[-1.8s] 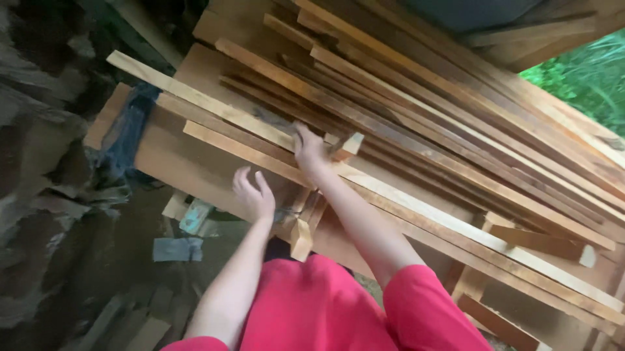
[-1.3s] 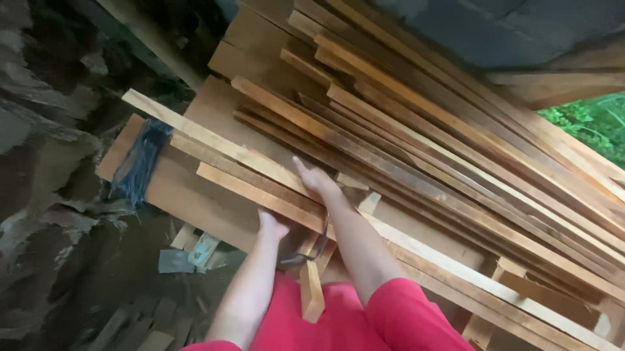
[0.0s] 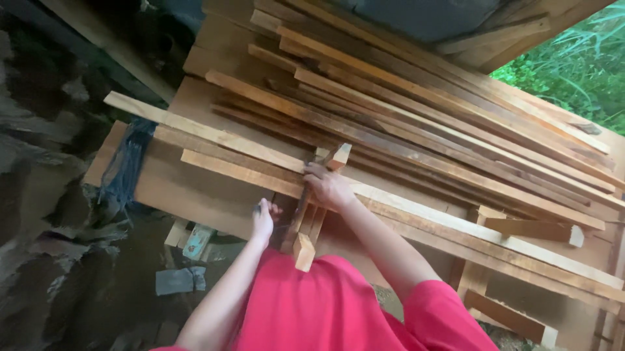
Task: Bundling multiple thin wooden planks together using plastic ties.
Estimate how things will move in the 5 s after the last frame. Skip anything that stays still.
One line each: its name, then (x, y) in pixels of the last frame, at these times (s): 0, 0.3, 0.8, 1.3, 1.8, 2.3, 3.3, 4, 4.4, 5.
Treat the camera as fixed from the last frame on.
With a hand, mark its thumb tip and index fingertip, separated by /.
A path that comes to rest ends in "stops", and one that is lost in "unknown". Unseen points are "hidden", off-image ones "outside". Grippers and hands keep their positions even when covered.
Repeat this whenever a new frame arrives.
dark blue plastic tie strip: (300, 209) (281, 195) (291, 156) (289, 153) (301, 177) (299, 172) (295, 158) (298, 162) (298, 164) (296, 170)
left hand: (261, 199)/(271, 210) (268, 207)/(276, 218) (289, 198)/(292, 214) (298, 186)/(293, 202) (295, 156)/(295, 170) (295, 184)/(294, 178) (292, 193)/(290, 194) (298, 152)/(296, 152) (289, 168)/(286, 169) (296, 168)/(296, 168)
right hand: (307, 192)/(307, 178) (301, 181)/(299, 175) (298, 159)/(297, 160) (300, 155)/(298, 156) (294, 180)/(300, 180) (297, 171)/(303, 178) (295, 155)/(292, 152) (296, 162)/(301, 168) (296, 155)/(297, 162) (302, 164)/(297, 156)

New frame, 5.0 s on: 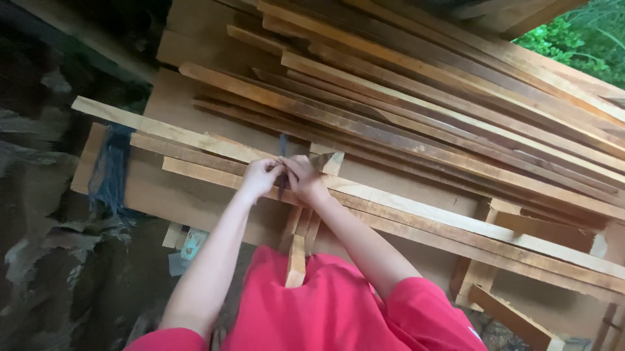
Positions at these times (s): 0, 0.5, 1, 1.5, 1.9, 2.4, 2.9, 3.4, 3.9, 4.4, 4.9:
left hand: (283, 170)/(283, 169) (284, 173)/(283, 172) (282, 172)/(281, 171) (281, 169)/(279, 168) (275, 169)/(276, 172) (276, 178)/(282, 188) (285, 154)/(289, 163) (285, 169)/(287, 185) (276, 165)/(276, 157) (270, 165)/(272, 177) (275, 157)/(284, 174)
right hand: (287, 168)/(280, 159) (285, 178)/(290, 174) (287, 170)/(288, 168) (291, 167)/(288, 161) (281, 156)/(286, 167) (294, 144)/(292, 151) (297, 140)/(295, 146) (293, 142)/(290, 146) stops

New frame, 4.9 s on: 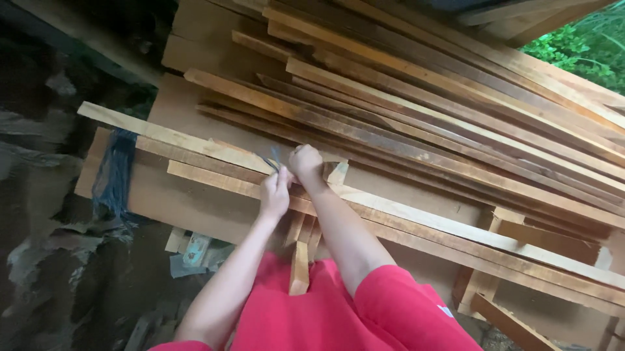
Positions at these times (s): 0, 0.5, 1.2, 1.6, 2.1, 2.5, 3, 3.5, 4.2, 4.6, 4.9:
left hand: (283, 171)/(291, 188) (293, 184)/(302, 192) (293, 180)/(299, 192) (291, 188)/(297, 201) (282, 181)/(290, 195) (282, 182)/(288, 198) (282, 186)/(293, 198) (268, 162)/(284, 171) (286, 172)/(288, 164) stops
right hand: (298, 154)/(297, 159) (302, 153)/(298, 157) (302, 153)/(298, 160) (297, 151)/(294, 157) (296, 161)/(291, 149) (286, 180)/(293, 179) (293, 168)/(293, 165) (288, 163)/(292, 163) (289, 162)/(290, 165) (291, 161)/(292, 167) (292, 160)/(290, 170)

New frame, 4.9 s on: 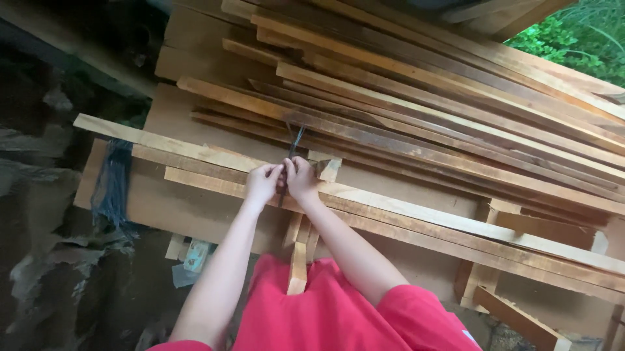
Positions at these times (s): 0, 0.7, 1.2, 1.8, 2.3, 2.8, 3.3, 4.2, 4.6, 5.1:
dark blue plastic tie strip: (288, 163) (284, 175) (286, 180) (287, 181) (279, 169) (288, 173) (287, 174) (273, 172) stops
left hand: (284, 167)/(284, 168) (284, 167)/(284, 167) (284, 167)/(286, 165) (286, 167)/(288, 165) (285, 159)/(281, 162) (290, 149)/(285, 150) (290, 155)/(290, 156) (298, 191)/(286, 167) (298, 193)/(286, 168) (252, 189)/(249, 179)
right hand: (286, 159)/(286, 168) (291, 167)/(285, 160) (294, 174)/(294, 172) (289, 171)/(293, 171) (287, 185)/(293, 181) (291, 181)/(297, 182) (287, 176)/(295, 181) (298, 211)/(305, 184) (297, 210)/(304, 185) (264, 189)/(267, 183)

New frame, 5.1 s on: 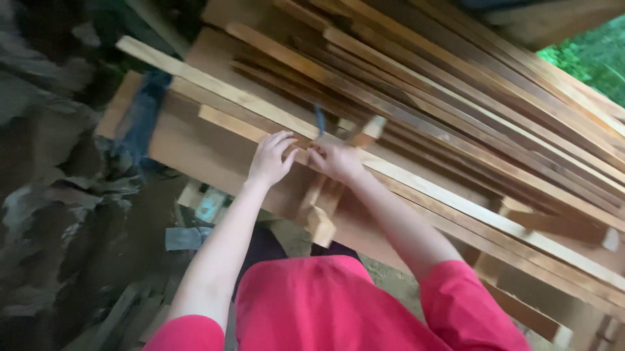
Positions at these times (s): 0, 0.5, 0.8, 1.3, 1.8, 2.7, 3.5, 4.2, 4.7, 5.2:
dark blue plastic tie strip: hidden hidden hidden hidden (162, 153) (173, 153) (207, 150) (391, 163) (474, 213) (487, 225)
left hand: (297, 152)/(296, 141) (149, 134)/(150, 131) (140, 134)/(132, 125) (145, 143)/(147, 142) (157, 171)/(166, 172) (180, 201)/(182, 202) (216, 160)/(221, 164) (364, 197)/(362, 189) (429, 235)/(433, 203) (424, 244)/(460, 208)
right hand: (310, 153)/(312, 149) (189, 133)/(193, 127) (159, 145)/(164, 141) (160, 133)/(170, 136) (163, 143)/(162, 147) (169, 148)/(174, 148) (212, 150)/(221, 152) (380, 179)/(372, 177) (466, 222)/(460, 219) (482, 237)/(480, 233)

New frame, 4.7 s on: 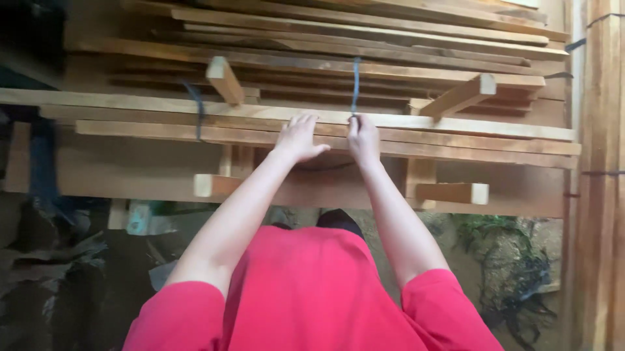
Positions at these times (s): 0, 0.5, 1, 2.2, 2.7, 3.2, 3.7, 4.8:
dark blue plastic tie strip: (354, 112) (379, 120) (376, 116) (370, 110) (356, 142) (352, 136) (349, 132) (368, 138)
left hand: (324, 150)/(317, 120) (340, 165)/(352, 117) (341, 167)/(352, 120) (340, 172)/(359, 134) (341, 127)/(338, 102) (340, 123)/(333, 130) (355, 135)/(349, 142) (366, 128)/(368, 139)
right hand: (352, 123)/(348, 124) (379, 132)/(377, 130) (376, 123)/(376, 123) (370, 121)/(372, 124) (371, 154)/(361, 149) (349, 189)/(348, 194) (343, 188)/(344, 190) (373, 128)/(367, 139)

